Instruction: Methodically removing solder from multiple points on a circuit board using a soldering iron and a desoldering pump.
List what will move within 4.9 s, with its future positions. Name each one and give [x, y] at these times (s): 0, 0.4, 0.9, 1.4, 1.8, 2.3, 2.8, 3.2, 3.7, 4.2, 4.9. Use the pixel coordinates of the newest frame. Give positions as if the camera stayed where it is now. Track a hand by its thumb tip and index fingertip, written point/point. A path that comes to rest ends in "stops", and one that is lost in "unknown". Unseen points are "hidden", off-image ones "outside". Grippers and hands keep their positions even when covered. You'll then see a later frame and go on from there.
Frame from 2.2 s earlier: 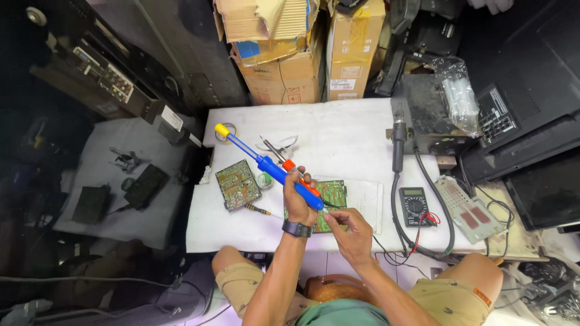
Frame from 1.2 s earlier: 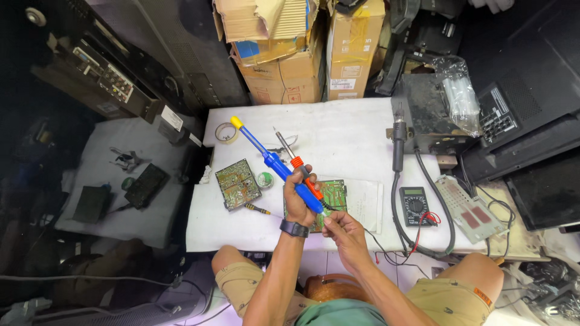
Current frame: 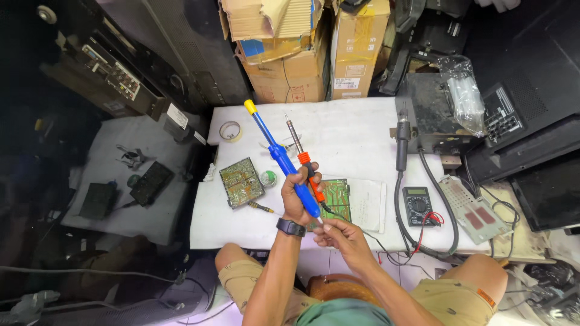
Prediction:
blue desoldering pump with yellow plunger cap: [285, 164] [294, 164] [309, 172] [321, 179] [258, 183] [272, 182] [284, 178] [299, 183] [286, 193] [303, 197] [318, 207]
orange-handled soldering iron: [304, 158] [312, 163] [326, 171] [332, 182] [351, 194] [345, 220] [353, 199] [366, 209] [364, 213] [369, 214] [371, 215]
left hand: [302, 176]/[301, 184] [315, 183]/[312, 187] [330, 198]/[326, 201] [346, 205]/[335, 211] [262, 172]/[268, 180] [259, 172]/[274, 174] [290, 185]/[299, 175] [247, 191]/[295, 158] [201, 167]/[248, 189] [226, 164]/[264, 196] [282, 188]/[319, 209]
right hand: [324, 227]/[319, 222] [326, 233]/[318, 230] [333, 241]/[329, 245] [343, 197]/[339, 194] [352, 213]/[344, 212] [339, 235]/[336, 233] [333, 215]/[344, 217] [348, 221]/[349, 217] [346, 228]/[345, 223] [351, 227]/[352, 215] [351, 227]/[353, 216]

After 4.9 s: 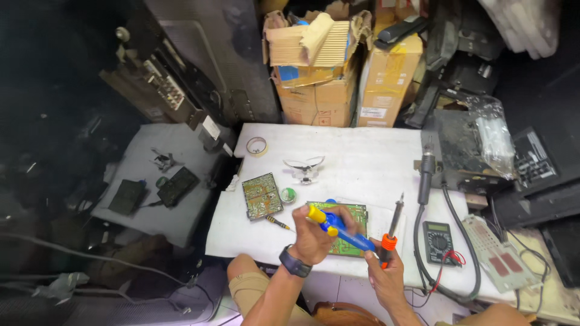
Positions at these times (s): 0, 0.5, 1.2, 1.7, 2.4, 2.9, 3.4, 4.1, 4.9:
blue desoldering pump with yellow plunger cap: [337, 227] [351, 240] [345, 248] [340, 248] [345, 246] [273, 228] [263, 217] [316, 245] [325, 251]
orange-handled soldering iron: [389, 242] [387, 222] hidden hidden [399, 242] [394, 233] [365, 226] [388, 242] [373, 246]
left hand: [306, 204]/[339, 228] [374, 259]/[365, 248] [373, 273]/[357, 254] [387, 309]/[357, 267] [387, 312]/[357, 270] [233, 245]/[288, 232] [221, 214]/[253, 211] [340, 262]/[321, 247] [365, 301]/[345, 266]
right hand: [367, 251]/[369, 240] [384, 255]/[371, 242] unknown

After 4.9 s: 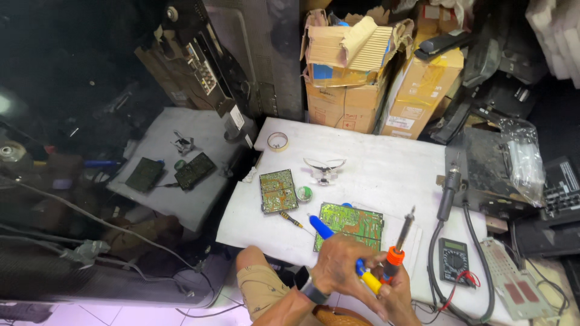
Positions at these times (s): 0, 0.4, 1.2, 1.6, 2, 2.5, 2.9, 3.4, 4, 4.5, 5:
blue desoldering pump with yellow plunger cap: [347, 254] [352, 256] [372, 287] [367, 284] [367, 274] [334, 236] [293, 214] [337, 240] [380, 269] [377, 279] [366, 270]
orange-handled soldering iron: [395, 256] [388, 251] [373, 222] [376, 221] [371, 199] [401, 222] [393, 274] [407, 250] [472, 251] [464, 237] [418, 239]
left hand: [388, 309]/[368, 271] [395, 301]/[369, 275] [409, 322]/outside outside [401, 313]/[388, 319] [338, 267]/[346, 247] [266, 200]/[298, 202] [345, 234]/[345, 238] [379, 277]/[376, 266] [374, 291]/[361, 275] [376, 293]/[367, 269]
right hand: [382, 286]/[373, 263] [387, 289]/[367, 256] [361, 236]/[353, 222] [359, 238]/[358, 225] [357, 215]/[357, 217] [384, 235]/[382, 243] [383, 287]/[379, 280] [395, 258]/[391, 254] [447, 250]/[445, 253] [457, 241]/[448, 252] [416, 245]/[407, 251]

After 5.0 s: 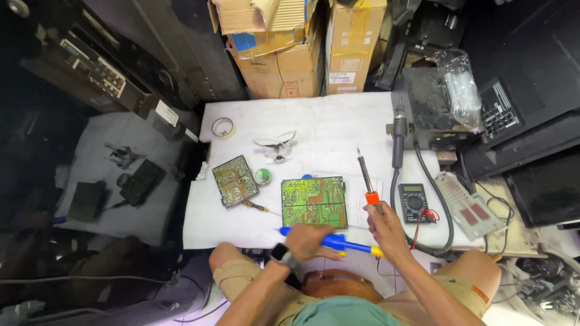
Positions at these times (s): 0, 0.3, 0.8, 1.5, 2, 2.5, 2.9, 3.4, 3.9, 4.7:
blue desoldering pump with yellow plunger cap: [331, 241] [279, 205] [279, 186] [285, 187] [305, 174] [311, 181] [310, 188] [303, 191] stops
orange-handled soldering iron: [372, 198] [364, 216] [332, 238] [325, 240] [335, 239] [359, 237] [360, 232] [353, 225] stops
left hand: [343, 261]/[332, 239] [288, 210]/[285, 211] [289, 190]/[280, 180] [296, 192]/[285, 184] [316, 180]/[306, 172] [324, 190]/[308, 180] [320, 197]/[307, 185] [314, 200]/[299, 191] stops
right hand: [371, 205]/[365, 212] [364, 220]/[355, 222] [330, 245]/[330, 255] [321, 247]/[320, 252] [341, 244]/[329, 250] [363, 247]/[359, 247] [366, 238]/[365, 231] [358, 232]/[359, 225] stops

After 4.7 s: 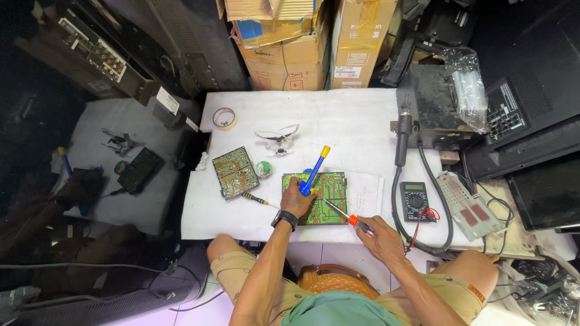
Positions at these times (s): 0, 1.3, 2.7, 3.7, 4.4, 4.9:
blue desoldering pump with yellow plunger cap: [306, 187] [291, 179] [310, 195] [339, 236] [354, 255] [362, 250]
orange-handled soldering iron: [353, 220] [334, 233] [334, 233] [398, 211] [423, 227] [419, 223]
left hand: [316, 194]/[303, 186] [308, 175]/[295, 171] [326, 197]/[319, 190] [335, 237]/[337, 227] [371, 281]/[375, 246] [387, 251]/[395, 239]
right hand: [357, 228]/[358, 221] [332, 240]/[340, 240] [332, 239]/[338, 240] [400, 222]/[399, 211] [412, 230]/[410, 247] [394, 220]/[383, 235]

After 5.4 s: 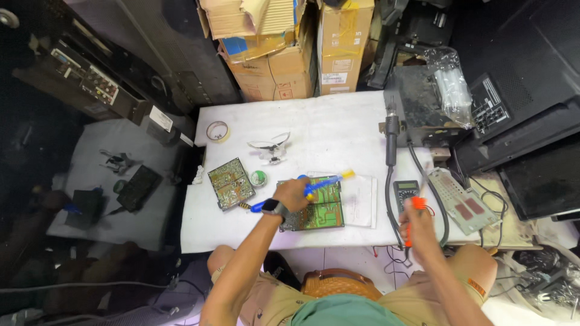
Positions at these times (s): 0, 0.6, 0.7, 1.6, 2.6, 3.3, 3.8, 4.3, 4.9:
blue desoldering pump with yellow plunger cap: [304, 191] [303, 182] [298, 183] [286, 189] [286, 190] [288, 191] [289, 191] [291, 191] [269, 183]
orange-handled soldering iron: [418, 204] [347, 238] [344, 239] [329, 233] [325, 232] [322, 235] stops
left hand: [312, 201]/[310, 187] [311, 189]/[308, 184] [307, 189]/[303, 186] [297, 193]/[291, 190] [298, 193]/[291, 190] [298, 194]/[291, 190] [299, 193]/[289, 192] [300, 195]/[292, 192] [281, 181]/[277, 180]
right hand: [407, 198]/[400, 220] [350, 242]/[347, 253] [346, 243]/[346, 255] [332, 241]/[332, 238] [326, 240]/[328, 237] [322, 242]/[323, 239] [317, 241]/[320, 242] [318, 241]/[323, 237] [321, 245]/[323, 243]

